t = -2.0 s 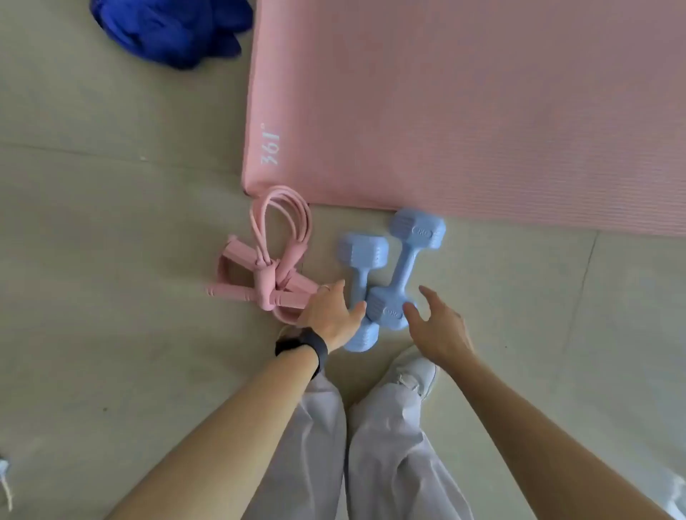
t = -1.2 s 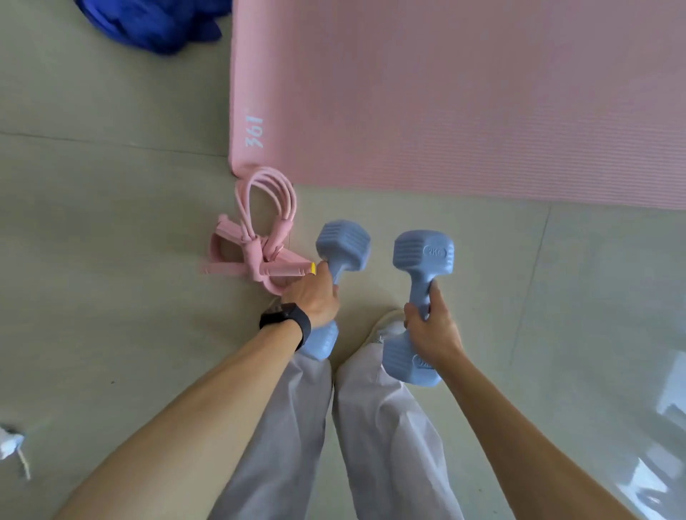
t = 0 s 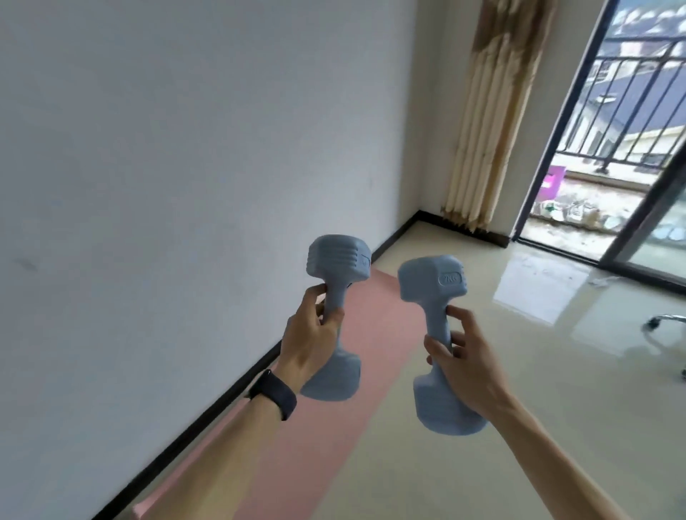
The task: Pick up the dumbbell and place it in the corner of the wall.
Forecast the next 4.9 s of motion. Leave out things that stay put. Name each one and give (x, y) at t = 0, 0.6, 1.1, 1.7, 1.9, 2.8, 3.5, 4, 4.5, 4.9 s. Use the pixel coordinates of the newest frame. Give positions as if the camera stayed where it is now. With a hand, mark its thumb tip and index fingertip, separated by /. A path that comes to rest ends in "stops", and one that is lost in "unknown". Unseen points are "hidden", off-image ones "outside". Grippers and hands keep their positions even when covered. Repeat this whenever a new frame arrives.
light blue dumbbell: (336, 316) (491, 178) (502, 148) (507, 150) (504, 158) (483, 222) (472, 259) stops
light blue dumbbell: (441, 343) (614, 178) (583, 142) (567, 146) (558, 151) (510, 213) (496, 255) stops
left hand: (340, 300)/(337, 291) (506, 162)/(504, 156) (512, 134)/(513, 126) (517, 134)/(515, 135) (515, 140)/(515, 138) (492, 203)/(491, 205) (480, 245)/(478, 247) (481, 244)/(479, 244) (498, 214)/(496, 217) (508, 153)/(505, 156)
right hand: (429, 342)/(437, 315) (599, 178)/(614, 159) (574, 146)/(585, 130) (561, 145)/(566, 138) (554, 149)/(557, 144) (509, 208)/(512, 208) (495, 250)/(497, 253) (492, 249)/(496, 249) (506, 209)/(506, 211) (524, 144)/(522, 145)

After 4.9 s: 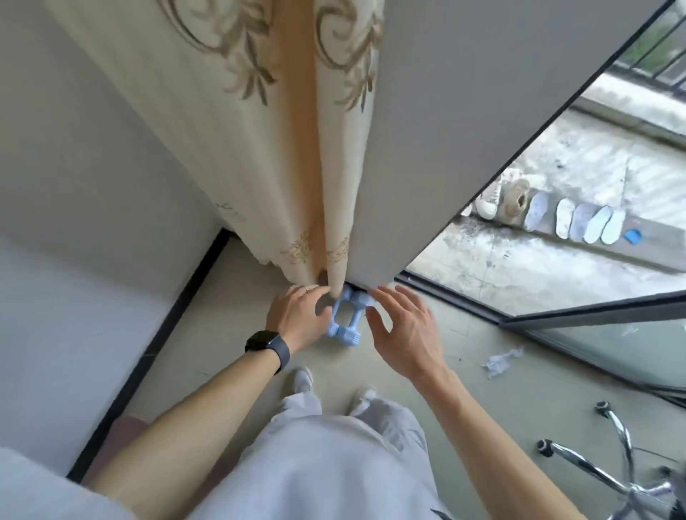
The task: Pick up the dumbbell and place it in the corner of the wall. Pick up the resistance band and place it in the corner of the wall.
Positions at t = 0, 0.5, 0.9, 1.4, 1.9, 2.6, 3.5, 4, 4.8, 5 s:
left hand: (327, 307)/(329, 290) (229, 404)/(206, 365) outside unknown
right hand: (370, 311)/(368, 291) (318, 371)/(295, 335) outside unknown

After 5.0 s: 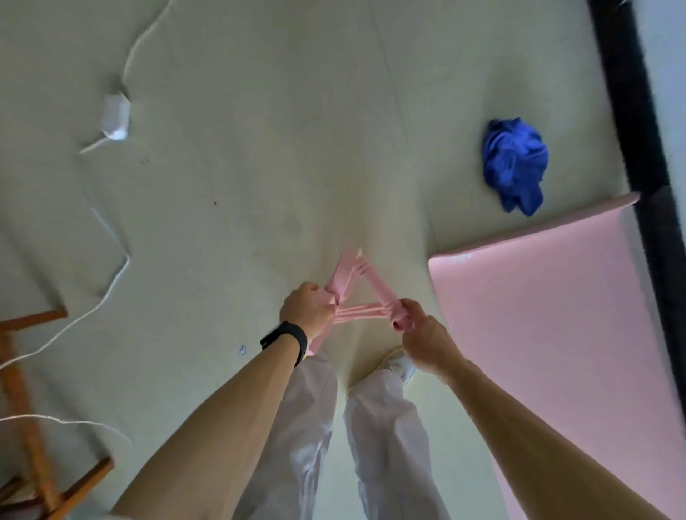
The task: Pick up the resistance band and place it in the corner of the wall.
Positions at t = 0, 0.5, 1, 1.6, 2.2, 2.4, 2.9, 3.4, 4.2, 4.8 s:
pink pedal resistance band: (355, 302) outside hidden hidden hidden hidden outside outside outside outside

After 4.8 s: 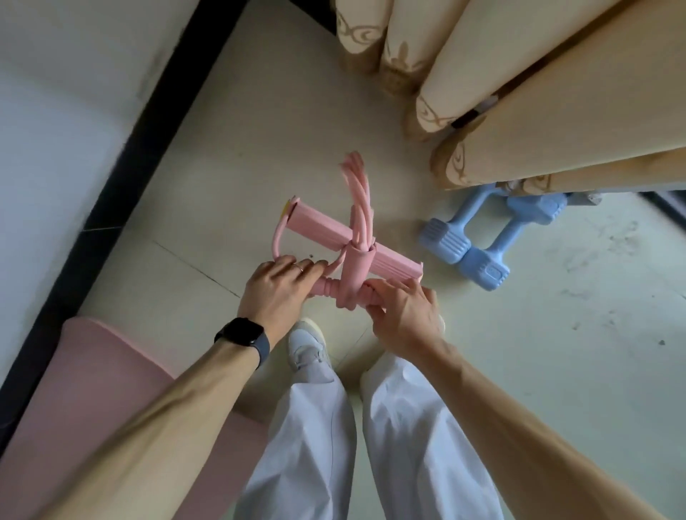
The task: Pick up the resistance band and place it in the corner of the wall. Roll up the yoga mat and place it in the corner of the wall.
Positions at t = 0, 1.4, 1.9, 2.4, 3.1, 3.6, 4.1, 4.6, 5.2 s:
pink pedal resistance band: (356, 247) (388, 159) (385, 168) (385, 168) (385, 168) hidden hidden hidden hidden
left hand: (299, 295)/(317, 271) (357, 169)/(374, 155) (330, 212)/(348, 176) (250, 364)/(268, 218) unknown
right hand: (372, 301)/(363, 293) (391, 213)/(410, 193) (398, 232)/(415, 202) outside/(436, 390) unknown

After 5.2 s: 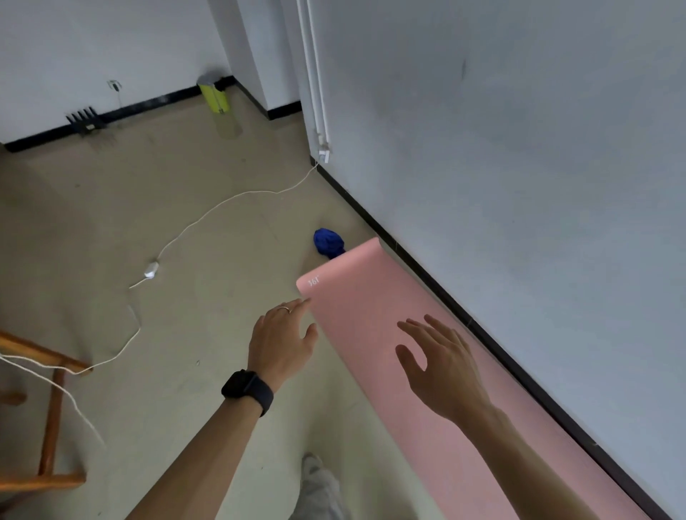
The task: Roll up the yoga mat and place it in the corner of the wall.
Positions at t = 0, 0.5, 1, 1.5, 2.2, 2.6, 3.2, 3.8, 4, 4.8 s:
pink yoga mat: (456, 391) (456, 391) (456, 391) (368, 294) (363, 291) (358, 288) (357, 287) (361, 290) (363, 293) (376, 311)
left hand: (310, 324)/(308, 298) (323, 243)/(324, 235) (327, 268)/(329, 261) (337, 262)/(336, 260) (337, 276)/(337, 270) (339, 277)/(337, 270) (339, 266)/(338, 265) (350, 277)/(348, 274) (350, 280)/(346, 272) (355, 299)/(350, 290)
right hand: (400, 345)/(397, 320) (356, 245)/(361, 243) (350, 274)/(355, 270) (347, 302)/(350, 292) (348, 269)/(353, 269) (344, 263)/(349, 268) (345, 267)/(352, 266) (356, 284)/(358, 274) (362, 288)/(361, 277) (367, 297)/(366, 284)

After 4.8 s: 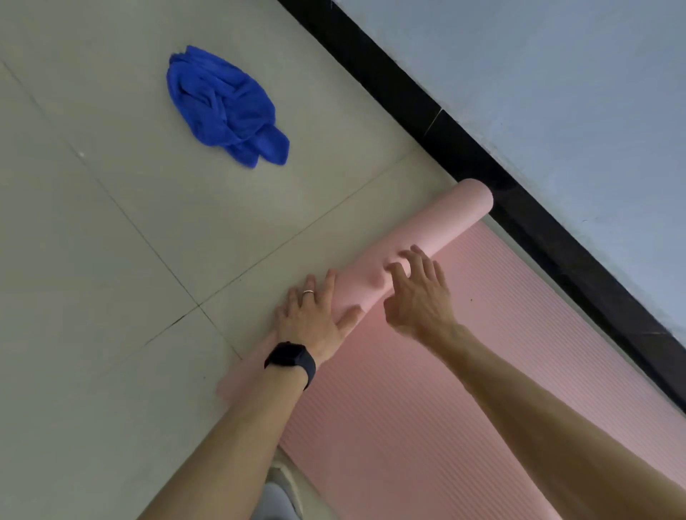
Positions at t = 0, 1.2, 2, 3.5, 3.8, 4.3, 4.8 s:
pink yoga mat: (439, 354) (508, 431) (569, 497) outside outside outside outside
left hand: (358, 307)/(329, 270) (411, 397)/(377, 353) (466, 500)/(434, 447) outside outside outside outside
right hand: (395, 298)/(385, 252) (457, 422)/(436, 370) (499, 469)/(483, 429) outside outside outside outside

